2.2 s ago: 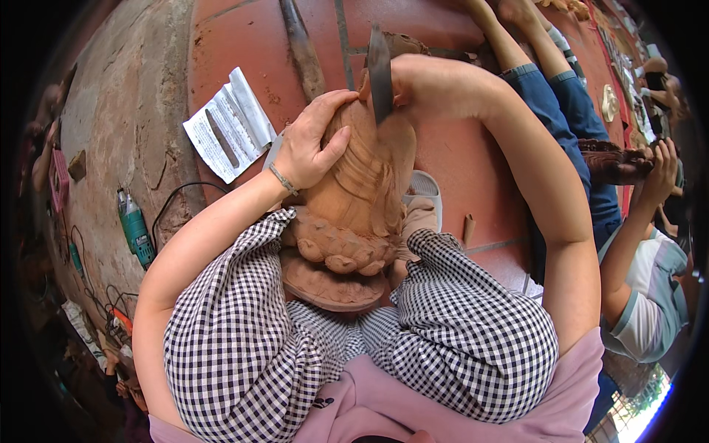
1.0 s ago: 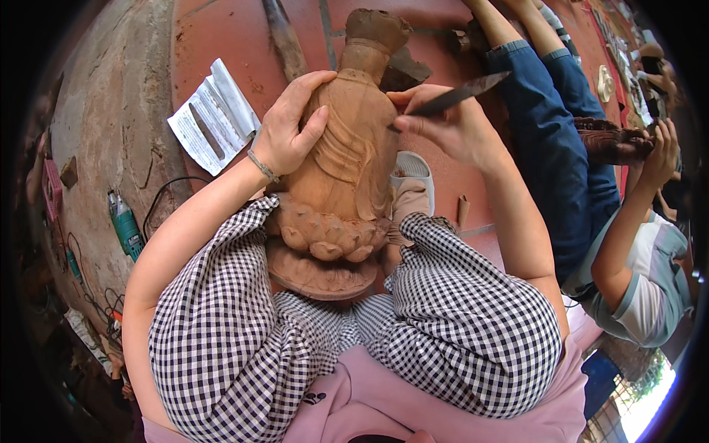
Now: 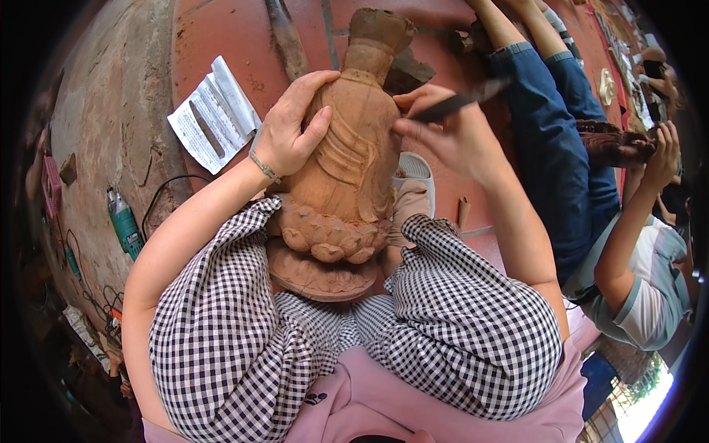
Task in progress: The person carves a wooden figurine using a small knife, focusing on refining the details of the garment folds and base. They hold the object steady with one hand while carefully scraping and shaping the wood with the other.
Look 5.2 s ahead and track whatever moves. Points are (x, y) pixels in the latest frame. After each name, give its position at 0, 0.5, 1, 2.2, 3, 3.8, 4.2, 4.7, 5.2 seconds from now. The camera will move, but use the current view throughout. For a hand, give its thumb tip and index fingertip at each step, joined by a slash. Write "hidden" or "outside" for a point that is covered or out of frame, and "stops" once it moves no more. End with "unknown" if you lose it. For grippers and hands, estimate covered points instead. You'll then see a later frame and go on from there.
flat steel carving knife: (452, 104) (455, 82) (458, 132) (454, 152) (461, 112) (447, 116) (447, 109) (466, 96) (436, 178)
right hand: (393, 128)/(402, 114) (400, 99)/(404, 100) (402, 155)/(405, 148) (397, 149)/(404, 139) (395, 119)/(398, 116) (390, 106)/(392, 104) (385, 108)/(389, 102) (410, 93)/(404, 99) (380, 190)/(389, 183)

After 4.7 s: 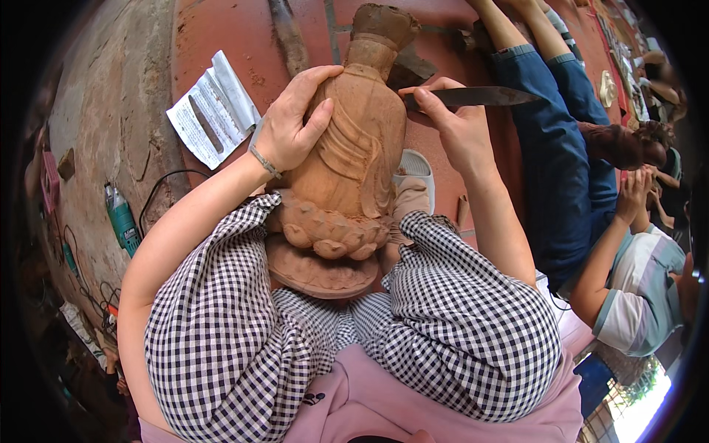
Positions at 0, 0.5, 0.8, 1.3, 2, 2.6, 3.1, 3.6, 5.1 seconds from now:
carved wooden figurine: (348, 156) (346, 159) (345, 159) (348, 157) (345, 159) (360, 165) (353, 166) (358, 166) (362, 164)
flat steel carving knife: (470, 96) (439, 177) (450, 140) (443, 158) (449, 152) (457, 178) (415, 165) (431, 195) (443, 181)
left hand: (326, 101)/(336, 68) (324, 101)/(335, 67) (326, 101)/(334, 68) (315, 106)/(314, 84) (320, 198)/(302, 149) (341, 203)/(313, 98) (342, 203)/(316, 95) (341, 197)/(344, 98) (336, 200)/(335, 100)
right hand: (414, 92)/(407, 98) (382, 188)/(391, 181) (385, 160)/(396, 154) (413, 172)/(412, 167) (408, 161)/(409, 159) (411, 161)/(411, 151) (380, 146)/(381, 130) (402, 173)/(401, 166) (408, 167)/(407, 159)

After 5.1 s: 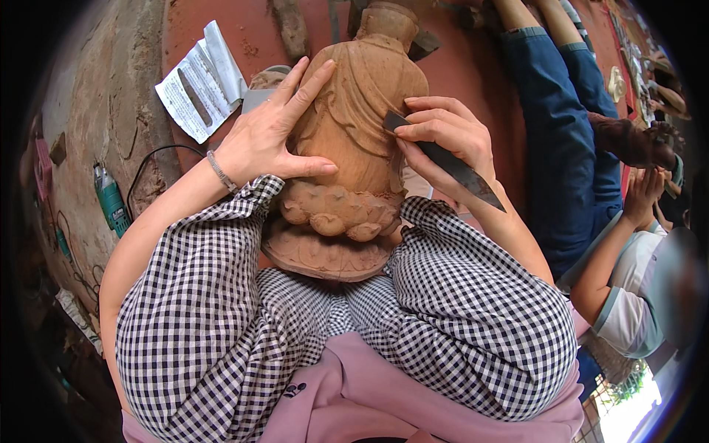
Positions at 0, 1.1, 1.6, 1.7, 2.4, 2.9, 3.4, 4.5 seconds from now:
flat steel carving knife: (444, 159) (410, 98) (422, 67) (408, 57) (400, 62) (402, 62) (427, 73) (391, 52)
left hand: (327, 175)/(329, 68) (324, 176)/(327, 66) (325, 172)/(324, 65) (324, 171)/(322, 65) (329, 174)/(329, 66) (329, 175)/(331, 66) (328, 158)/(328, 60) (330, 159)/(330, 60)
right hand: (407, 142)/(406, 133) (408, 113)/(395, 101) (408, 106)/(391, 101) (404, 99)/(388, 95) (402, 87)/(375, 93) (404, 88)/(377, 92) (409, 111)/(390, 104) (382, 72)/(363, 60)

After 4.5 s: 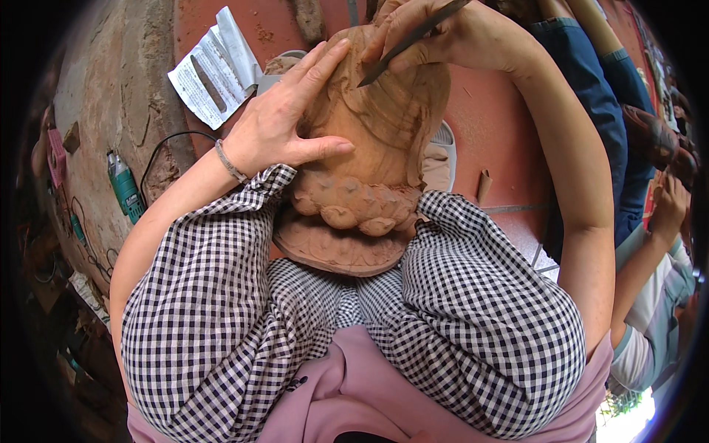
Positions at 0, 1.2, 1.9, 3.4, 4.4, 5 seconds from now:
flat steel carving knife: (413, 39) (464, 152) (436, 152) (451, 150) (477, 129) (467, 124)
right hand: (403, 60)/(383, 47) (415, 121)/(428, 110) (397, 106)/(404, 106) (409, 115)/(415, 109) (428, 96)/(433, 87) (418, 92)/(427, 87)

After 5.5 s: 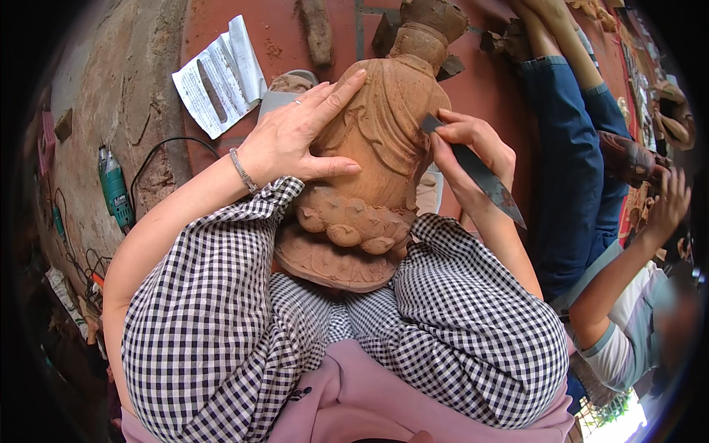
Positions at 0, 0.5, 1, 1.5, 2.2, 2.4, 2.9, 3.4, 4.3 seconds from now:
flat steel carving knife: (474, 168) (481, 171) (453, 148) (411, 82) (452, 103) (445, 68) (447, 102) (429, 69) (447, 92)
left hand: (345, 167)/(353, 76) (347, 160)/(354, 78) (351, 169)/(341, 63) (361, 170)/(352, 61) (380, 172)/(373, 65) (378, 161)/(368, 59) stops
right hand: (435, 138)/(441, 132) (447, 144)/(449, 136) (399, 157)/(404, 146) (377, 118)/(383, 80) (402, 121)/(418, 111) (400, 88)/(417, 87) (396, 106)/(399, 95) (392, 85)/(402, 71) (403, 114)/(403, 99)

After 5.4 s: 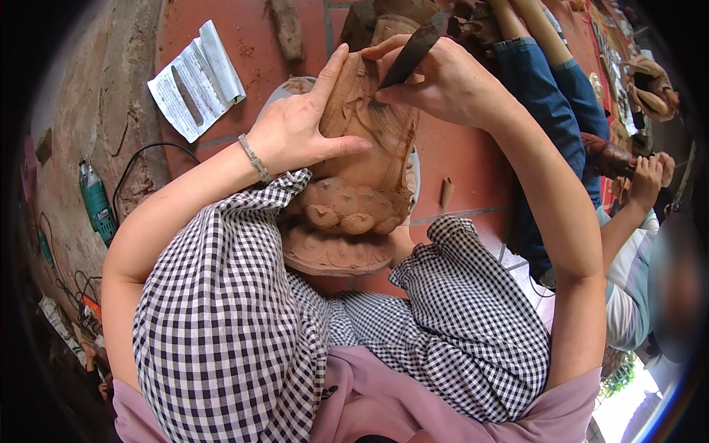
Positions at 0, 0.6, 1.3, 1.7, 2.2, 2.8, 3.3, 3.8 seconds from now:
flat steel carving knife: (412, 55) (406, 49) (454, 39) (444, 48) (389, 35) (384, 44) (409, 65) (403, 39)
left hand: (358, 145)/(343, 46) (365, 145)/(340, 43) (366, 141)/(342, 40) (365, 134)/(339, 44) (362, 132)/(338, 47) (358, 145)/(333, 45) stops
right hand: (388, 104)/(390, 83) (378, 103)/(371, 65) (399, 59)/(399, 54) (389, 69)/(391, 62) (363, 69)/(367, 54) (353, 76)/(365, 58) (374, 107)/(362, 61) (366, 76)/(364, 60)

